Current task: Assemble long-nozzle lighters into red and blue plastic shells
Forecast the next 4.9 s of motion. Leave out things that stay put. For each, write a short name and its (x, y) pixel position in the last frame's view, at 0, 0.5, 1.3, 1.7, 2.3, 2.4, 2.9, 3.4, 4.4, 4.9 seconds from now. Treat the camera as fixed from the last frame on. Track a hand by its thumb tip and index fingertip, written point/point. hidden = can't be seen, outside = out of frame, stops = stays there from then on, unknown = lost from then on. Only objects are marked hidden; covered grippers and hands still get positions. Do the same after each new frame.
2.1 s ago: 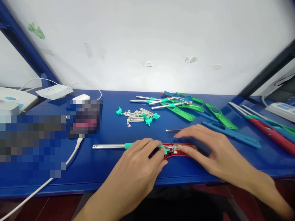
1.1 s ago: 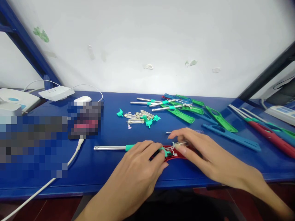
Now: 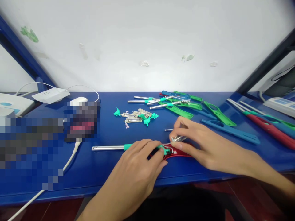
clear lighter fuel tank: (181, 139) (184, 141) (181, 145) (179, 144) hidden hidden hidden hidden (183, 142) (184, 141)
right hand: (174, 143)/(174, 151) (179, 143)/(173, 144) (180, 143)/(168, 144) (179, 142)/(169, 141) (179, 141)/(168, 139) (180, 142)/(166, 139) (176, 143)/(165, 142) (182, 144)/(170, 143) (182, 143)/(171, 139) (176, 143)/(166, 142)

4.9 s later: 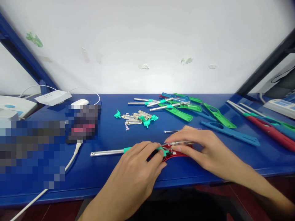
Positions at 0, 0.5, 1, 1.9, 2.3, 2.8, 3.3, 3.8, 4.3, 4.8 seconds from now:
clear lighter fuel tank: (183, 143) (184, 141) (185, 144) (180, 148) (182, 149) (184, 150) (184, 148) (185, 149) (183, 149) (181, 148)
left hand: (163, 163)/(166, 159) (163, 162)/(165, 158) (164, 161)/(166, 156) (164, 161)/(167, 156) (165, 161)/(168, 157) (159, 163)/(166, 157) (160, 159)/(166, 155) (161, 160)/(167, 157) (158, 160)/(166, 155) (153, 153)/(159, 139)
right hand: (175, 145)/(165, 144) (175, 145)/(168, 138) (181, 145)/(175, 143) (180, 149)/(168, 144) (183, 151)/(166, 147) (181, 164)/(169, 146) (181, 161)/(171, 143) (185, 157)/(175, 149) (190, 154)/(181, 142) (183, 156)/(179, 143)

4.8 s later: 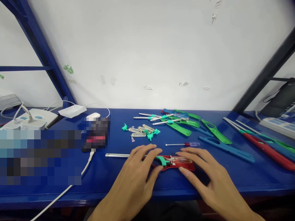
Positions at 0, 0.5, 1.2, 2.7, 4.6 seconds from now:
left hand: (157, 163)/(162, 150) (141, 154)/(149, 154) (138, 159)/(151, 159) (136, 162)/(150, 161) (136, 159)/(149, 159)
right hand: (183, 168)/(179, 155) (187, 163)/(183, 153) (181, 170)/(175, 159) (179, 132)/(176, 130) (159, 111)/(157, 108)

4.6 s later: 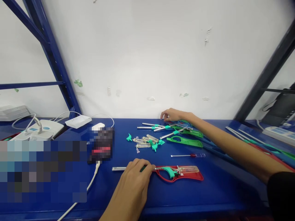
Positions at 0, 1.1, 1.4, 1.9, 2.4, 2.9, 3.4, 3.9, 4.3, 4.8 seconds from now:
red long-nozzle lighter body: (166, 173) (173, 174) (162, 172) (166, 172) (163, 172) (163, 174) (163, 175) (164, 176) (164, 177) (165, 179)
red plastic shell cover: hidden (168, 164) (149, 158) (189, 144) (178, 171) (178, 173) (179, 174) (181, 175) (179, 178) (180, 180)
left hand: (142, 172)/(155, 171) (164, 178)/(157, 153) (155, 175)/(152, 160) (148, 165)/(152, 161) (148, 168)/(154, 157) (151, 168)/(158, 166) (151, 171)/(158, 169) (152, 173)/(158, 173) (152, 171)/(158, 172) (153, 174)/(159, 174)
right hand: (162, 121)/(159, 118) (176, 134)/(181, 135) (158, 174)/(149, 147) (187, 160)/(181, 141) (176, 181)/(168, 163) (176, 182)/(167, 166) (177, 183)/(167, 167) (181, 186)/(171, 165) (188, 184)/(172, 172) (187, 188)/(174, 176)

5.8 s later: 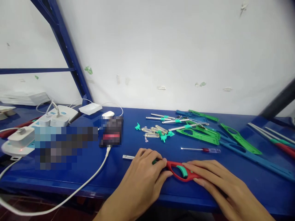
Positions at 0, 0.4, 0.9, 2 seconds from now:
red long-nozzle lighter body: (174, 169) (178, 169) (185, 169) (185, 173)
red plastic shell cover: (190, 172) (198, 173) (204, 174) (203, 178)
left hand: (168, 171)/(170, 169) (169, 162)/(176, 158) (164, 164)/(180, 160) (172, 166)/(181, 166)
right hand: (198, 182)/(185, 168) (197, 178)/(194, 164) (196, 176)/(196, 170) (199, 183)/(191, 166)

